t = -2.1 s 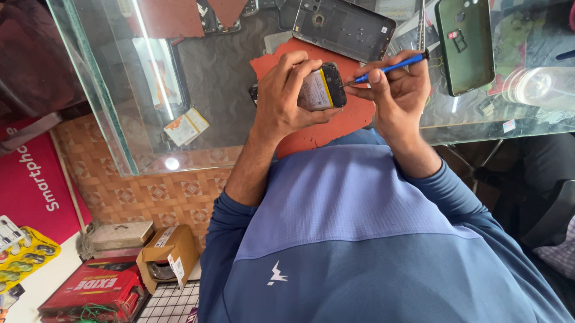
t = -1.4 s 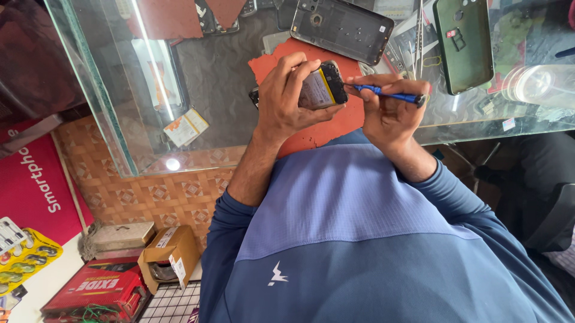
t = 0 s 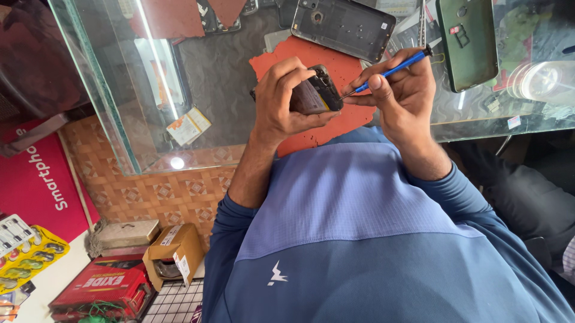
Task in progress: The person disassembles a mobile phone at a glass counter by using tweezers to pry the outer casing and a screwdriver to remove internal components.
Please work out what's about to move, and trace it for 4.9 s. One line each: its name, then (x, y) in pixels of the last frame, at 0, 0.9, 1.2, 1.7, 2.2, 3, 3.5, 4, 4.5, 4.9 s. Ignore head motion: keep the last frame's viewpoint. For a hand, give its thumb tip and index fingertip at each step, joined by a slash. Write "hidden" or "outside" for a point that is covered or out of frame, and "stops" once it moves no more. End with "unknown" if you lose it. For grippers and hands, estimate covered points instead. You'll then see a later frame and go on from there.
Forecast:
opened phone body with exposed battery: (304, 93) (304, 94) (305, 95) (308, 94) (306, 74) (302, 76) (302, 82) (305, 88) (297, 88) (296, 87)
blue precision screwdriver: (389, 72) (389, 71) (395, 73) (382, 60) (397, 34) (373, 71) (376, 79) (379, 83) (366, 86) (350, 91)
small black plastic speaker cover: (328, 87) (331, 88) (335, 91) (346, 90) (337, 59) (336, 62) (340, 71) (344, 82) (333, 75) (333, 74)
left hand: (341, 112)/(309, 71) (343, 111)/(315, 72) (346, 113)/(319, 77) (349, 112)/(335, 78) (342, 89)/(323, 40) (327, 53)/(322, 42) (338, 60)/(331, 45) (348, 65)/(334, 61) (331, 56)/(316, 58) (332, 57)/(318, 56)
right hand: (376, 75)/(392, 62) (369, 78)/(389, 61) (375, 78)/(396, 63) (364, 71)/(377, 56) (377, 41)/(396, 25) (357, 76)/(392, 67) (360, 83)/(396, 74) (365, 87)/(398, 80) (354, 90)/(385, 84) (341, 93)/(358, 84)

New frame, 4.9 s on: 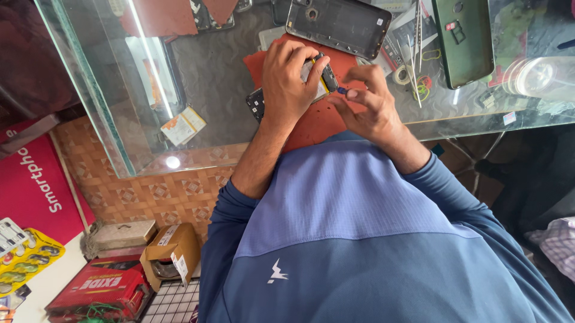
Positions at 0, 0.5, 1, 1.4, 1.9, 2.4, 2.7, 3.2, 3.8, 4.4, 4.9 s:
opened phone body with exposed battery: (292, 88) (292, 88) (293, 88) (293, 88) (292, 89) (294, 88) (294, 87) (294, 89) (295, 90) (296, 88) (315, 87)
blue precision screwdriver: (346, 92) (349, 87) (354, 83) (380, 68) (370, 73) (361, 80) (355, 85) (361, 81) (398, 46) (413, 45) (413, 45)
small black plastic speaker cover: (329, 74) (328, 73) (329, 74) (330, 75) (328, 79) (328, 73) (327, 71) (327, 73) (330, 20) (334, 24) (334, 24)
left hand: (327, 57)/(314, 56) (331, 57)/(318, 57) (332, 58)/(319, 50) (329, 54)/(322, 57) (327, 55)/(318, 57) (320, 64)/(320, 41) (325, 80)/(321, 44) (325, 62)/(322, 53) (323, 18)/(319, 10) (318, 110)/(299, 63) (336, 89)/(316, 62)
right hand: (337, 93)/(354, 85) (343, 92)/(357, 82) (341, 91)/(362, 73) (366, 76)/(397, 58) (359, 84)/(394, 56) (349, 89)/(381, 71) (344, 91)/(365, 80) (355, 85)/(379, 72) (389, 63)/(422, 31) (392, 73)/(397, 55) (337, 76)/(362, 59)

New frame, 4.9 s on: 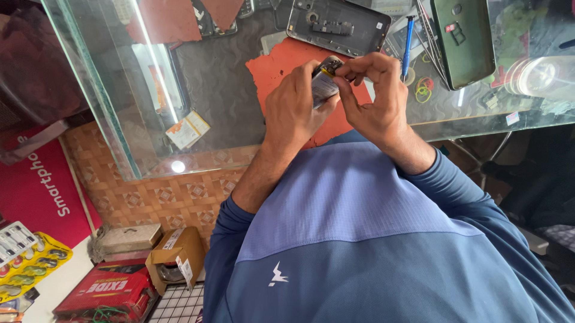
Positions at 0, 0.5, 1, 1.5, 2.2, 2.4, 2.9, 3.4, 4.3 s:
opened phone body with exposed battery: (316, 88) (321, 89) (324, 89) (325, 90) (321, 91) (315, 86) (317, 83) (315, 98) (334, 122)
small charging circuit board: (330, 66) (333, 67) (334, 66) (337, 66) (334, 63) (325, 58) (323, 52) (319, 59) (334, 80)
left hand: (338, 90)/(317, 63) (336, 90)/(318, 67) (333, 95)/(321, 67) (323, 93)/(319, 70) (332, 72)/(316, 70) (320, 65)/(308, 68) (317, 59)/(313, 59) (313, 70)/(309, 41) (325, 97)/(320, 58)
right hand: (337, 77)/(362, 60) (338, 72)/(362, 55) (337, 76)/(358, 50) (341, 74)/(367, 54) (375, 64)/(391, 50) (440, 21)/(445, 10) (428, 21)/(434, 8) (432, 12)/(435, 3) (381, 109)/(405, 101)

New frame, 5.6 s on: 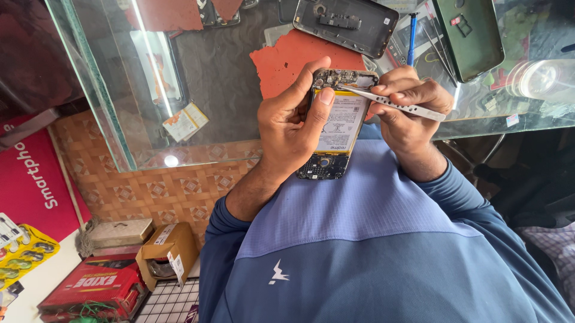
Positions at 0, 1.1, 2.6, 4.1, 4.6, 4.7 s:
opened phone body with exposed battery: (337, 123) (321, 110) (338, 122) (348, 128) (330, 144) (332, 150)
silver perforated tweezers: (397, 104) (404, 90) (383, 71) (384, 95) (436, 90) (438, 99)
small charging circuit board: (336, 79) (314, 72) (353, 97) (356, 109) (343, 112) (346, 123)
left hand: (328, 95)/(324, 59) (309, 85)/(303, 51) (345, 109)/(346, 77) (349, 118)/(358, 86) (333, 120)/(343, 85) (335, 130)/(348, 97)
right hand: (379, 111)/(397, 100) (383, 87)/(392, 75) (360, 98)/(371, 84) (359, 117)/(374, 101) (418, 107)/(419, 79) (427, 109)/(426, 86)

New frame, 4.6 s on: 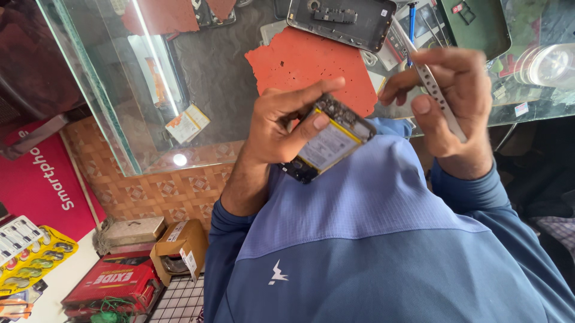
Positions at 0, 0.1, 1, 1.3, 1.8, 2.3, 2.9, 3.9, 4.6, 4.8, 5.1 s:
opened phone body with exposed battery: (325, 142) (327, 148) (338, 166) (337, 165) (328, 137) (329, 132) (315, 110) (306, 91) stops
silver perforated tweezers: (429, 83) (432, 92) (458, 110) (435, 100) (453, 93) (364, 112) (455, 76) (428, 108) (406, 130) (402, 129) (411, 41)
small charging circuit board: (338, 109) (341, 120) (353, 144) (352, 142) (342, 106) (343, 94) (387, 76) (364, 103) (365, 118) (365, 116) (345, 109)
left hand: (327, 117)/(336, 82) (330, 127)/(341, 94) (340, 151)/(355, 117) (341, 148)/(354, 114) (332, 114)/(328, 92) (335, 106)/(329, 82) (309, 79)/(306, 56) (328, 90)/(331, 62) (358, 137)/(349, 116) (357, 135)/(351, 117) (346, 126)/(335, 99)
right hand: (411, 101)/(412, 72) (420, 103)/(420, 79) (424, 116)/(441, 103) (410, 111)/(425, 97) (397, 104)/(395, 93) (350, 99)/(366, 94) (395, 86)/(402, 74) (380, 100)/(394, 99) (367, 116)/(384, 96) (364, 111)/(381, 97) (397, 64)/(405, 44)

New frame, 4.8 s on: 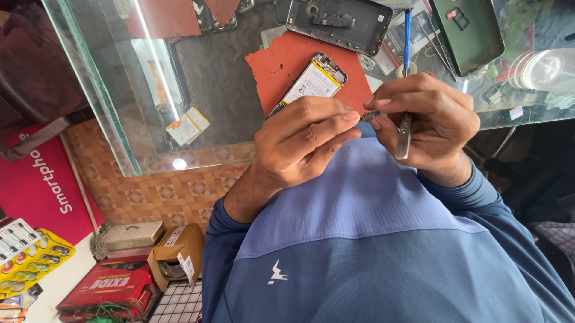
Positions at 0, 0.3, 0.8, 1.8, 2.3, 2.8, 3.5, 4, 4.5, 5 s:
opened phone body with exposed battery: (308, 91) (308, 91) (311, 95) (312, 95) (311, 94) (336, 77) (365, 68) (300, 73) stops
silver perforated tweezers: (405, 130) (414, 43) (425, 19) (427, 23) (427, 23) (427, 23) hidden hidden hidden hidden
small black plastic speaker cover: (332, 21) (332, 21) (332, 21) (332, 21) (352, 11) outside outside (375, 2) stops
small charging circuit board: (368, 116) (349, 109) hidden hidden hidden hidden hidden hidden (284, 47) (291, 98)
black phone back casing: (339, 22) (339, 22) (339, 22) (339, 22) (352, 8) outside outside (411, 6) outside outside
left hand: (361, 135)/(355, 116) (349, 126)/(339, 99) (298, 84)/(305, 67) (325, 116)/(327, 70) (324, 118)/(310, 67) (322, 104)/(306, 67) (314, 74)/(318, 59) (290, 53)/(290, 37) (284, 56)/(280, 35) (291, 109)/(276, 84)
right hand: (368, 111)/(384, 97) (401, 65)/(409, 45) (424, 35)/(432, 23) (402, 31)/(416, 7) (352, 53)/outside (373, 39)/(407, 5) (390, 40)/(430, 11) (395, 55)/(427, 33) (393, 47)/(422, 25) (389, 36)/(415, 10)

